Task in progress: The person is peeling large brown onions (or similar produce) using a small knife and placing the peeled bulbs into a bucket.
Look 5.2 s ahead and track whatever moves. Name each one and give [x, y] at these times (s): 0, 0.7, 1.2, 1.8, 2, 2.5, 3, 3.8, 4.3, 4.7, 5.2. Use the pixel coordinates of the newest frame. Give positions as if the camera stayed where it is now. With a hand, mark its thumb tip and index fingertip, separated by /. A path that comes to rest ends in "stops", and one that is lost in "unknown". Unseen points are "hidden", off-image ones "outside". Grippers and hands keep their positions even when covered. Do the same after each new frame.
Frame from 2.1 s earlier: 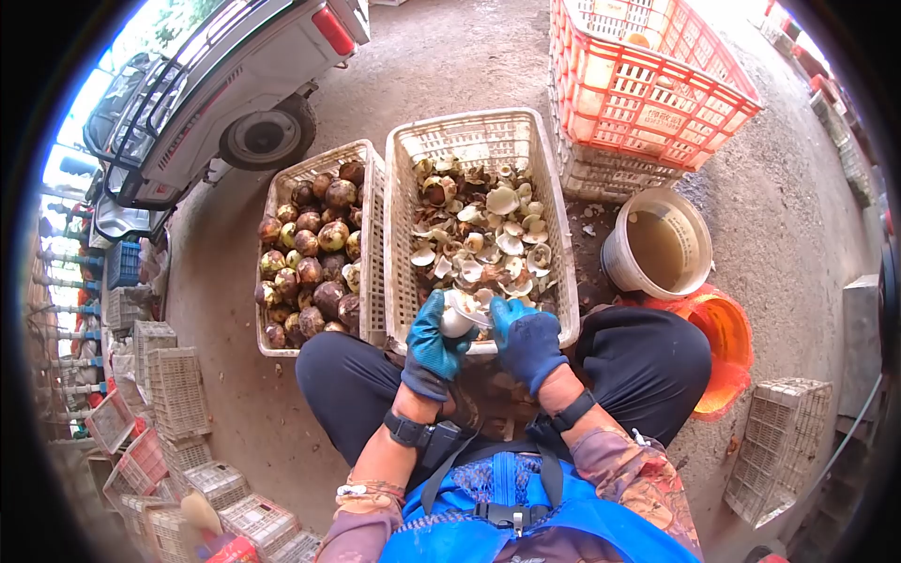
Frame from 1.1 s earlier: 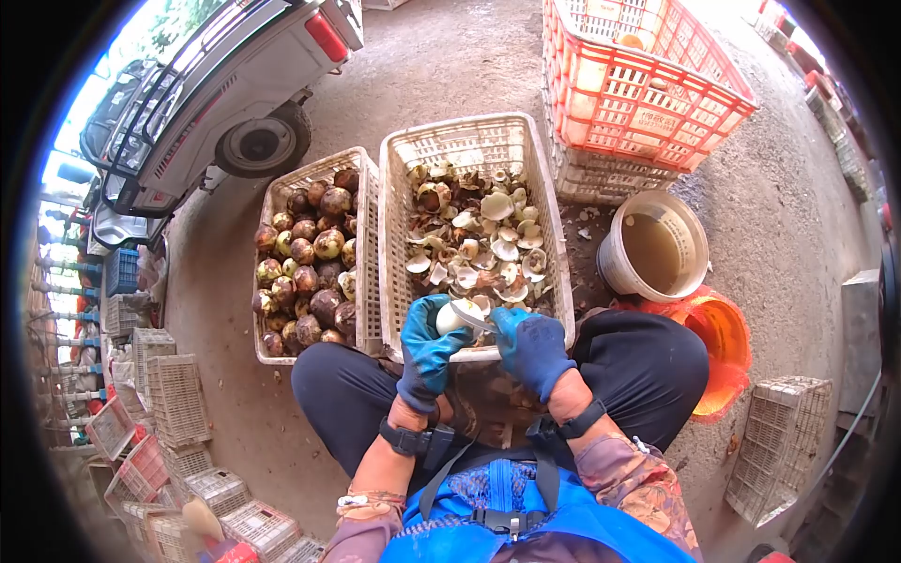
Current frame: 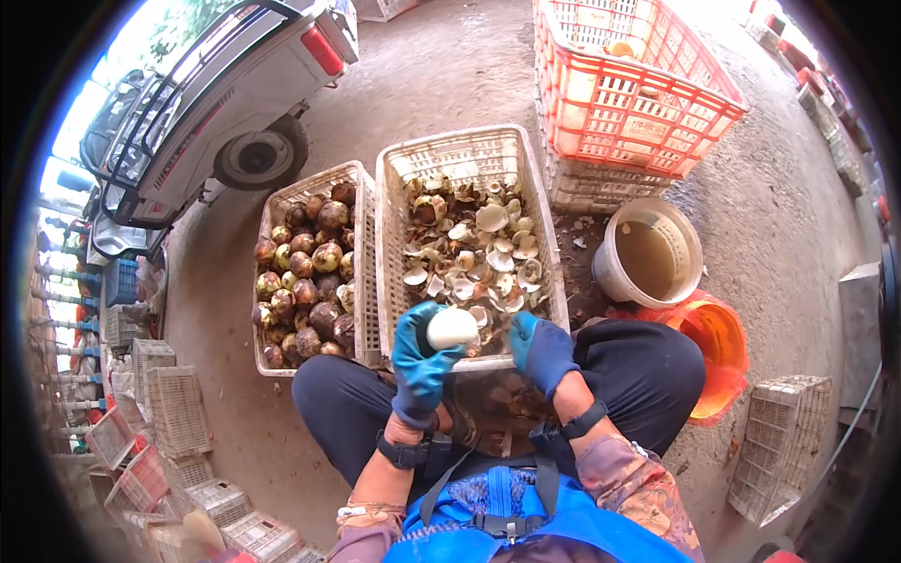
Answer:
peeled white bulb: [452, 329] [447, 331] [490, 332] [772, 389] [748, 428] hidden hidden hidden hidden hidden hidden
large brown-skinned bulb: [307, 342] [307, 342] [307, 342] [307, 342] [307, 342] [307, 342] [287, 344] [244, 324] [402, 331] [407, 322] [407, 326]
small curved knife: hidden hidden hidden hidden hidden hidden hidden [414, 285] [439, 340] stops
left hand: [463, 346]/[438, 308] [427, 321]/[445, 313] [471, 324]/[481, 309] [731, 378]/[752, 351] [624, 314]/[638, 296] [221, 352]/[230, 335] [312, 350]/[290, 335] [236, 311]/[274, 290] [388, 305]/[413, 298] [388, 299]/[413, 291] [385, 305]/[411, 301]
right hand: [513, 335]/[516, 329] [498, 334]/[499, 310] [507, 330]/[538, 285] [498, 366]/[502, 337] [493, 367]/[495, 337] [482, 334]/[489, 324] [468, 329]/[475, 310] [426, 322]/[417, 301] [455, 343]/[448, 334] [476, 334]/[475, 324] [465, 343]/[459, 325]

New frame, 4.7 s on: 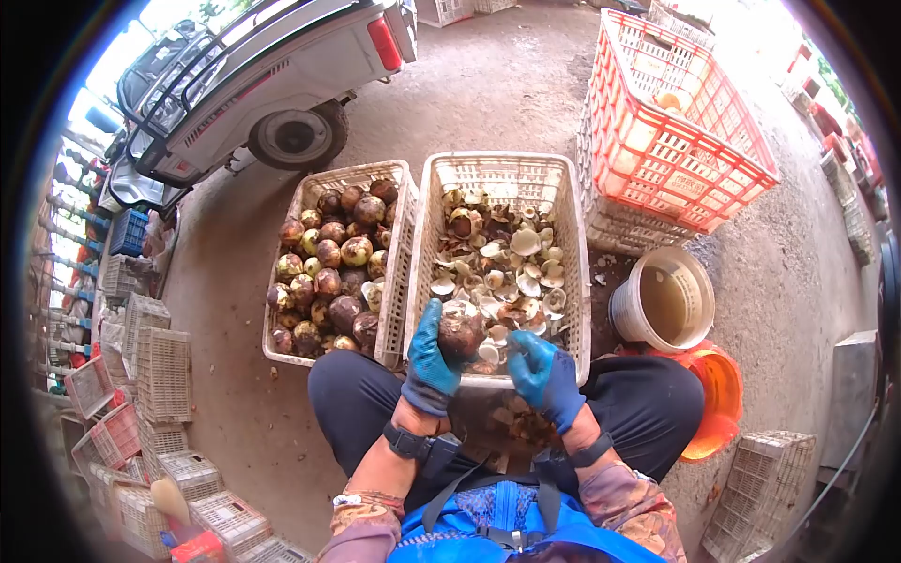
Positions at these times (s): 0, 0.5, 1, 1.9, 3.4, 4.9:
large brown-skinned bulb: [459, 331] [455, 336] [453, 340] [499, 325] [461, 332] [464, 336]
small curved knife: [481, 351] [481, 350] [482, 348] [539, 301] [484, 350] [479, 358]
left hand: [435, 305]/[457, 301] [426, 310]/[451, 310] [425, 315]/[443, 309] [466, 322]/[483, 323] [434, 308]/[463, 310] [439, 312]/[463, 312]
right hand: [514, 352]/[513, 343] [501, 359]/[499, 341] [500, 363]/[498, 344] [523, 323]/[508, 326] [506, 358]/[502, 339] [504, 371]/[495, 350]

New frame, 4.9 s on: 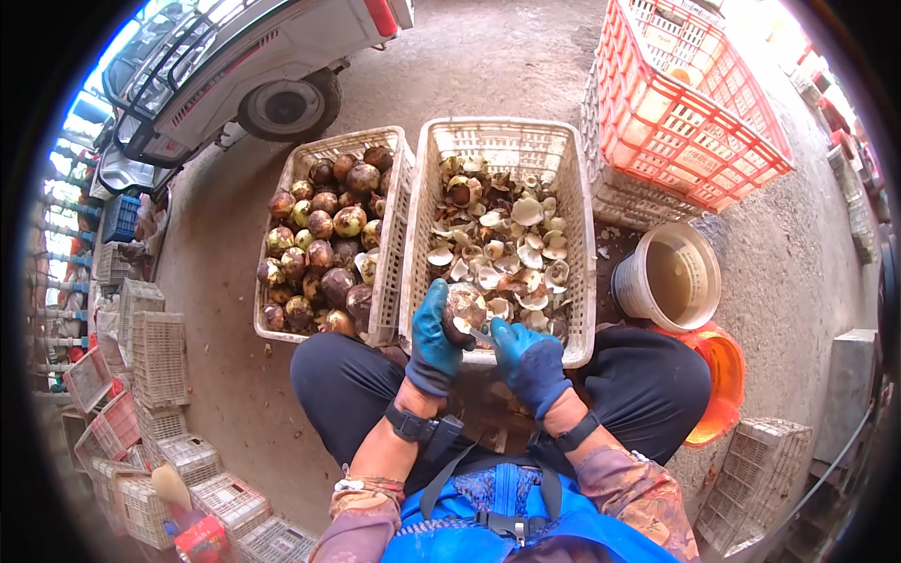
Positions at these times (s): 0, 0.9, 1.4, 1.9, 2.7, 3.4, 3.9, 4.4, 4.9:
large brown-skinned bulb: [463, 311] [464, 307] [473, 319] [473, 318] [471, 309] [478, 313] [478, 310] [476, 307] [485, 309]
small curved knife: [479, 335] [489, 330] [490, 323] [493, 323] [496, 313] [501, 317] [500, 315] [498, 313] [515, 295]
left hand: [437, 286]/[462, 285] [454, 302]/[453, 282] [451, 285]/[474, 296] [459, 299]/[469, 288] [470, 299]/[462, 277] [475, 298]/[478, 284] [465, 293]/[470, 287] [470, 287]/[471, 284] [483, 300]/[479, 290]
right hand: [505, 349]/[496, 326] [510, 343]/[505, 319] [522, 338]/[512, 309] [517, 353]/[513, 329] [519, 333]/[515, 312] [519, 337]/[513, 324] [518, 335]/[515, 322] [514, 329]/[512, 313] [514, 311]/[513, 300]

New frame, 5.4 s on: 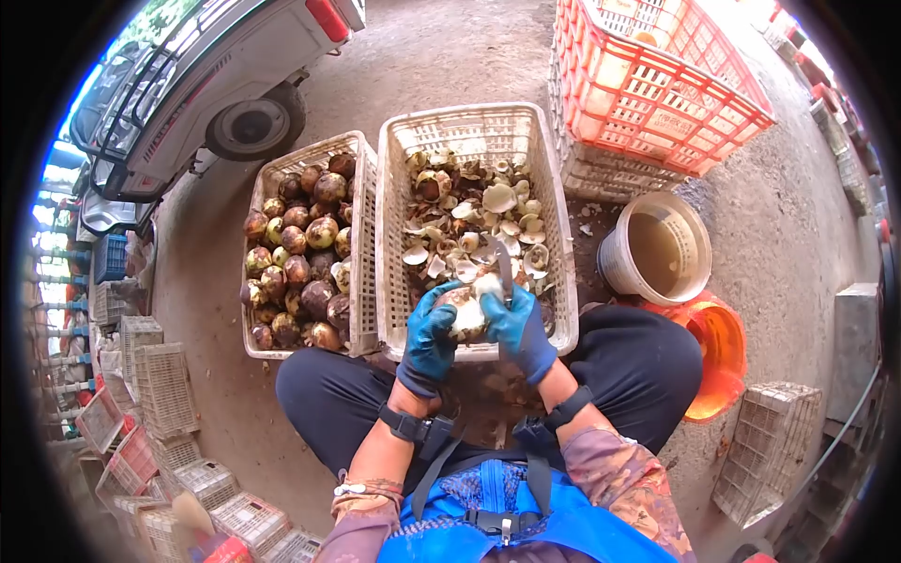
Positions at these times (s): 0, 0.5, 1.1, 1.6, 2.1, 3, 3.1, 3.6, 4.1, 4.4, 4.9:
large brown-skinned bulb: [462, 312] [439, 302] [440, 296] [435, 300] [437, 304] [449, 310] [450, 312] [450, 309] [457, 309] [457, 306] [441, 305]
small curved knife: [504, 267] [482, 279] [478, 297] [461, 312] [453, 312] [455, 299] [455, 297] [460, 288] [483, 278] [496, 268] [508, 265]
left hand: [445, 311]/[454, 283] [424, 314]/[423, 262] [412, 295]/[436, 273] [399, 279]/[425, 271] [406, 281]/[434, 281] [431, 285]/[443, 287] [430, 287]/[442, 288] [433, 285]/[445, 284] [439, 293]/[451, 285] [433, 301]/[447, 274] [421, 289]/[439, 271]
right hand: [482, 295]/[484, 283] [469, 309]/[461, 298] [474, 328]/[459, 293] [469, 329]/[473, 289] [476, 328]/[479, 310] [479, 330]/[479, 297] [474, 328]/[471, 298] [483, 331]/[473, 287] [503, 314]/[493, 276] [509, 305]/[507, 274] [494, 292]/[489, 281]

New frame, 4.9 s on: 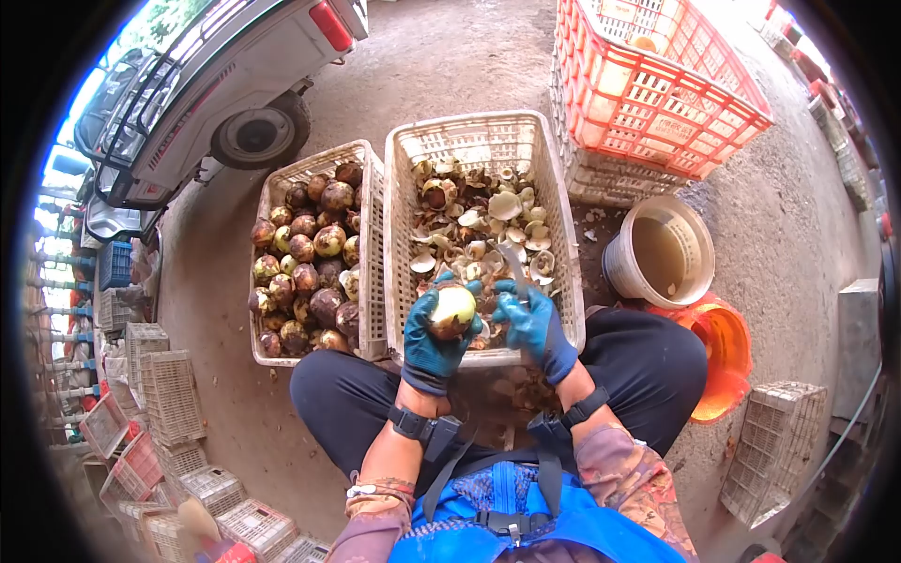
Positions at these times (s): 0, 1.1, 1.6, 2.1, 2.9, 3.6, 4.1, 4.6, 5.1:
large brown-skinned bulb: [450, 311] [476, 321] [472, 317] [453, 298] [476, 321] [458, 304] [468, 310] [461, 315] [453, 305]
small curved knife: [515, 272] [510, 268] [499, 280] [511, 278] [482, 292] [506, 278] [504, 276] [499, 285] [480, 299]
left hand: [430, 295]/[448, 278] [473, 332]/[475, 300] [486, 328]/[462, 279] [449, 307]/[441, 278] [498, 334]/[455, 277] [461, 313]/[431, 275] [466, 318]/[459, 289] [453, 301]/[453, 292] [426, 295]/[442, 285]
right hand: [503, 298]/[497, 287] [508, 302]/[502, 294] [488, 314]/[487, 305] [494, 309]/[489, 292] [489, 321]/[484, 310] [503, 309]/[499, 300] [487, 307]/[483, 289] [488, 315]/[482, 303] [470, 323]/[470, 298]

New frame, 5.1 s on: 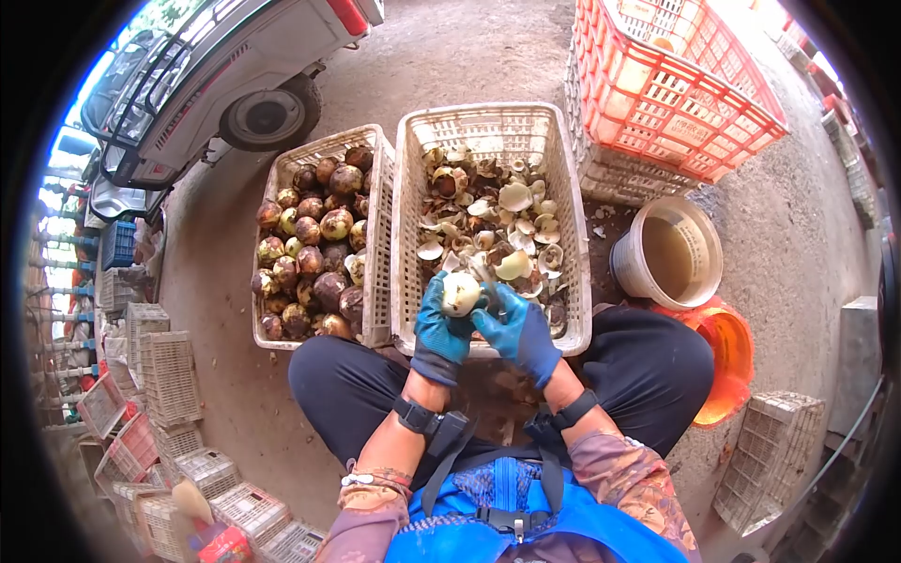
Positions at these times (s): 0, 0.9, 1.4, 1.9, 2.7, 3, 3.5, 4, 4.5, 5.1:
large brown-skinned bulb: [460, 294] [473, 304] [464, 297] [472, 305] [471, 297] [465, 297] [469, 299] [489, 297] [507, 318] [515, 331]
small curved knife: [489, 289] [480, 298] [472, 299] [528, 280] [501, 279] [478, 301] [489, 303] [529, 269] [548, 271] [564, 271]
left hand: [433, 282]/[450, 273] [467, 305]/[467, 288] [447, 296]/[456, 281] [453, 296]/[468, 289] [452, 290]/[477, 286] [442, 284]/[467, 282] [446, 285]/[469, 282] [471, 305]/[475, 265] [526, 333]/[482, 260] [519, 346]/[498, 277]
right hand: [477, 313]/[478, 288] [515, 314]/[507, 292] [501, 317]/[495, 292] [528, 307]/[527, 296] [511, 303]/[510, 282] [503, 315]/[496, 291] [503, 317]/[500, 306] [516, 311]/[521, 283] [537, 300]/[529, 292] [556, 305]/[542, 288]

